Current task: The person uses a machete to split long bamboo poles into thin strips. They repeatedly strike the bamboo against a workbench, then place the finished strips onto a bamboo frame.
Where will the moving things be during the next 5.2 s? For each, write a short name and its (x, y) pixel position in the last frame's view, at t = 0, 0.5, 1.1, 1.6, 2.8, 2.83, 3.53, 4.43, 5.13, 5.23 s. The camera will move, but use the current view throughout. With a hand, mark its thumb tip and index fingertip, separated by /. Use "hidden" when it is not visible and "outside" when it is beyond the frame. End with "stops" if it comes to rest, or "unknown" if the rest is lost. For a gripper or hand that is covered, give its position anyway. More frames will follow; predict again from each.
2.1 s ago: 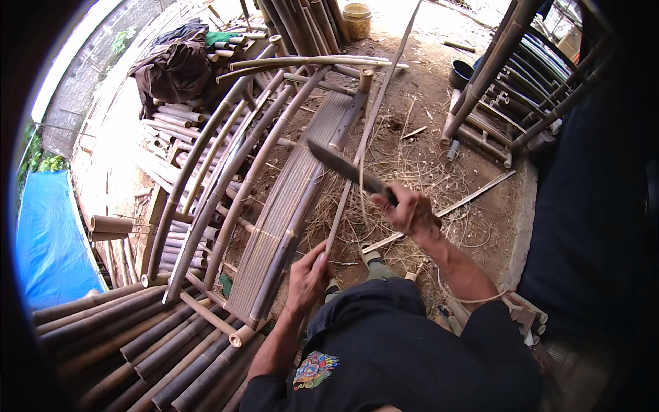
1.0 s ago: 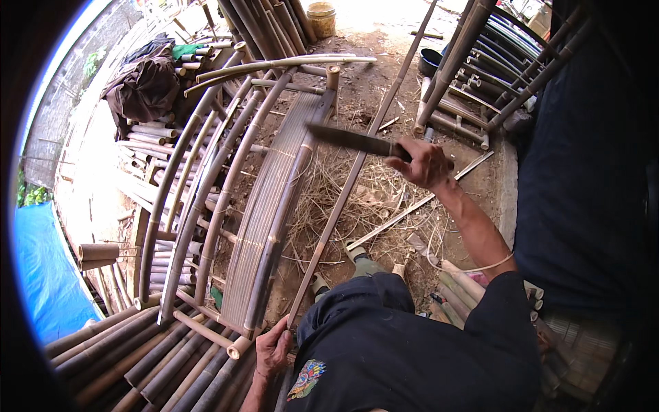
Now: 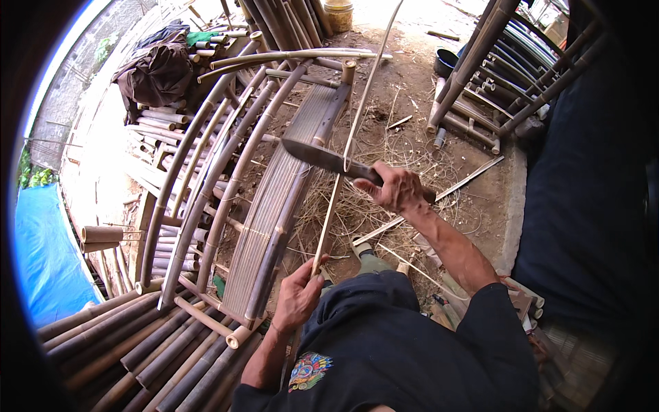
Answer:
machete with wooden handle: (345, 167) (380, 114) (410, 86) (322, 202) (308, 185) (309, 189) (424, 82) (384, 144) (455, 86) (504, 106)
thin shaved bamboo strip: (338, 185) (343, 192) (362, 187) (333, 175) (325, 148) (328, 147) (377, 187) (381, 170) (397, 188) (371, 190)
left hand: (323, 277)/(326, 260) (293, 343)/(297, 328) (290, 341)/(299, 337) (318, 251)/(318, 235) (316, 212)/(320, 198) (318, 217)/(321, 202) (298, 340)/(301, 328) (356, 227)/(356, 221) (309, 339)/(313, 332) (299, 347)/(300, 341)
right hand: (361, 182)/(381, 179) (396, 135)/(415, 143) (424, 112)/(433, 121) (335, 223)/(358, 213) (331, 201)/(351, 180) (335, 195)/(356, 177) (437, 107)/(448, 112) (396, 172)/(414, 173) (471, 106)/(475, 119) (493, 97)/(491, 117)

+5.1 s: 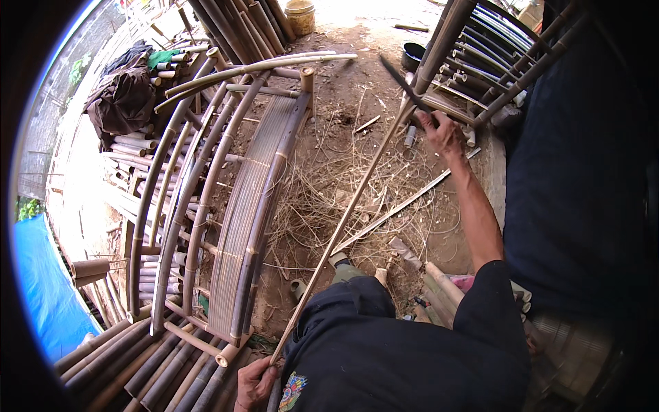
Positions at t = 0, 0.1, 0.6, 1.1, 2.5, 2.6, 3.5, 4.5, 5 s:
machete with wooden handle: (408, 91) (469, 106) (281, 212) (301, 145) (284, 195) (283, 193) (416, 93) (234, 195) (239, 137)
thin shaved bamboo strip: (347, 214) (321, 217) (287, 176) (299, 189) (282, 209) (286, 210) (329, 236) (194, 275) (188, 216)
left hand: (271, 370)/(275, 363) (263, 377)/(265, 370) (289, 239)/(292, 228) (299, 255)/(302, 242) (289, 254)/(287, 245) (291, 261)/(289, 251) (296, 381)/(297, 372) (162, 343)/(162, 325) (129, 378)/(130, 370)
right hand: (427, 113)/(434, 125) (455, 97)/(455, 119) (311, 218)/(324, 203) (319, 176)/(335, 179) (302, 221)/(322, 209) (303, 217)/(325, 209) (411, 93)/(416, 116) (224, 199)/(228, 202) (233, 145)/(236, 149)

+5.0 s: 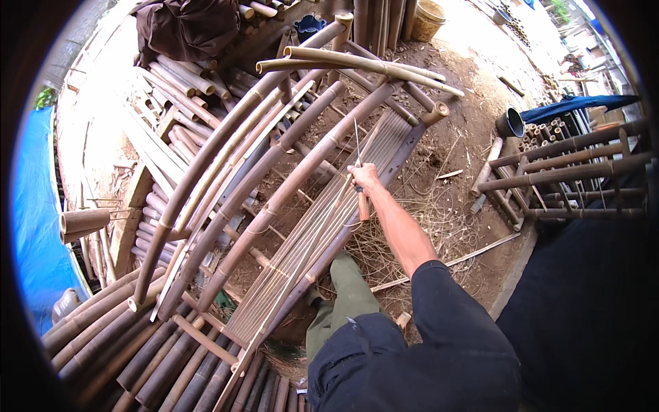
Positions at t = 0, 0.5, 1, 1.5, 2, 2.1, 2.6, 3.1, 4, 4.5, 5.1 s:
machete with wooden handle: (359, 160) (357, 148) (353, 146) (378, 141) (368, 143) (372, 140) (379, 131) (385, 130) (293, 242) (254, 261) (248, 253)
thin shaved bamboo strip: (297, 273) (306, 238) (291, 226) (300, 205) (320, 211) (319, 213) (329, 212) (331, 213) (279, 247) (258, 268) (262, 260)
left hand: outside outside (170, 391)/(175, 381) (226, 287)/(229, 284) (248, 283)/(254, 284) (249, 282)/(255, 285) (251, 280)/(257, 282) (255, 284)/(257, 284) (238, 284)/(244, 292) (223, 298)/(219, 306) (222, 296)/(217, 302)
right hand: (348, 166)/(350, 173) (346, 152)/(349, 157) (349, 149)/(353, 152) (374, 143)/(376, 146) (367, 141)/(368, 143) (367, 144)/(372, 143) (377, 132)/(379, 135) (382, 128)/(382, 131) (315, 245)/(302, 237) (271, 255)/(260, 252) (266, 252)/(256, 250)

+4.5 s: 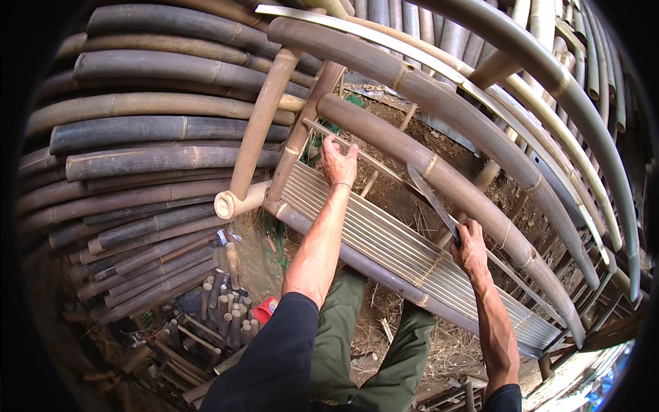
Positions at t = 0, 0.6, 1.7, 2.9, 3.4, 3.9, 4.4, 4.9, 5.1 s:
machete with wooden handle: (441, 210) (459, 208) (448, 378) outside outside outside outside hidden hidden
thin shaved bamboo strip: (407, 186) (419, 191) (523, 305) (523, 305) (523, 305) (523, 305) hidden hidden hidden
wide bamboo slat, dark outside and pale inside: (484, 96) (484, 96) (483, 127) (375, 209) (471, 233) outside outside outside outside
left hand: (354, 145)/(334, 136) (364, 149)/(343, 134) (457, 98)/(447, 71) unknown
right hand: (456, 246)/(459, 226) (468, 249)/(470, 232) (425, 395)/(445, 385) outside outside outside outside unknown

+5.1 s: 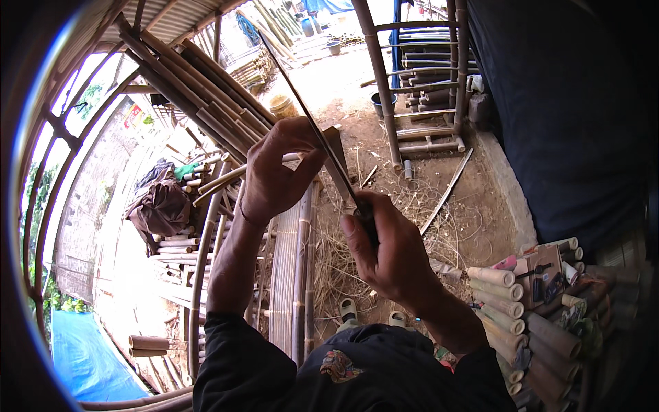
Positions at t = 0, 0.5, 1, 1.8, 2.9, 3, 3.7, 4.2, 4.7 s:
machete with wooden handle: (323, 139) (341, 142) (365, 111) (413, 94) (343, 61) (337, 58) (315, 50) (333, 88) (324, 105)
wide bamboo slat, dark outside and pale inside: (337, 165) (350, 168) (355, 132) (391, 113) (328, 109) (334, 117) (356, 148) (352, 142) (330, 145)
left hand: (323, 149)/(316, 124) (337, 151)/(331, 129) outside (437, 7)/outside (337, 4)/(350, 1) unknown
right hand: (346, 223)/(358, 204) (363, 224)/(371, 208) (374, 162)/(382, 170) (410, 120)/(417, 142) (337, 77)/(359, 95) unknown

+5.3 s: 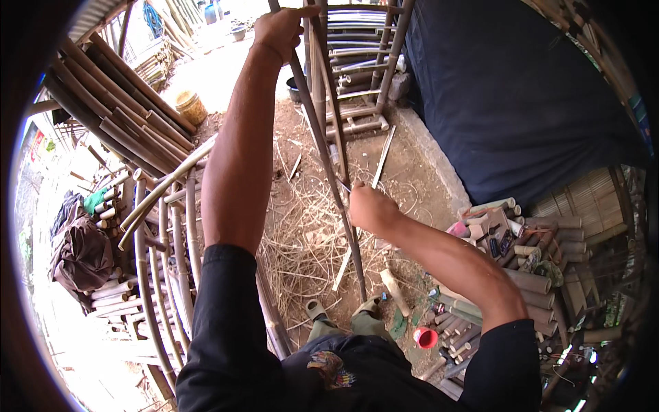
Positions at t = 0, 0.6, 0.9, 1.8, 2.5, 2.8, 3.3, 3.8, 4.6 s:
machete with wooden handle: (343, 186) (358, 260) (348, 266) (325, 276) (366, 310) (364, 312) (340, 280) (333, 276) (403, 284)
wide bamboo slat, dark outside and pale inside: (332, 160) (313, 163) (315, 201) (331, 245) (310, 274) (292, 283) (226, 355) (175, 356) (214, 259)
left hand: (308, 11)/(309, 15) (271, 54)/(264, 46) (334, 215)/(331, 208) (302, 209)/(304, 206) (250, 222)/(261, 216) (213, 242)/(223, 232) outside outside (194, 245)/(209, 260)
right hand: (359, 205)/(364, 196) (363, 279)/(370, 278) (358, 287)/(363, 286) (350, 292)/(354, 293) (368, 321)/(368, 322) (361, 322)/(366, 327) (352, 296)/(359, 289) (346, 293)/(356, 286) (400, 300)/(408, 301)

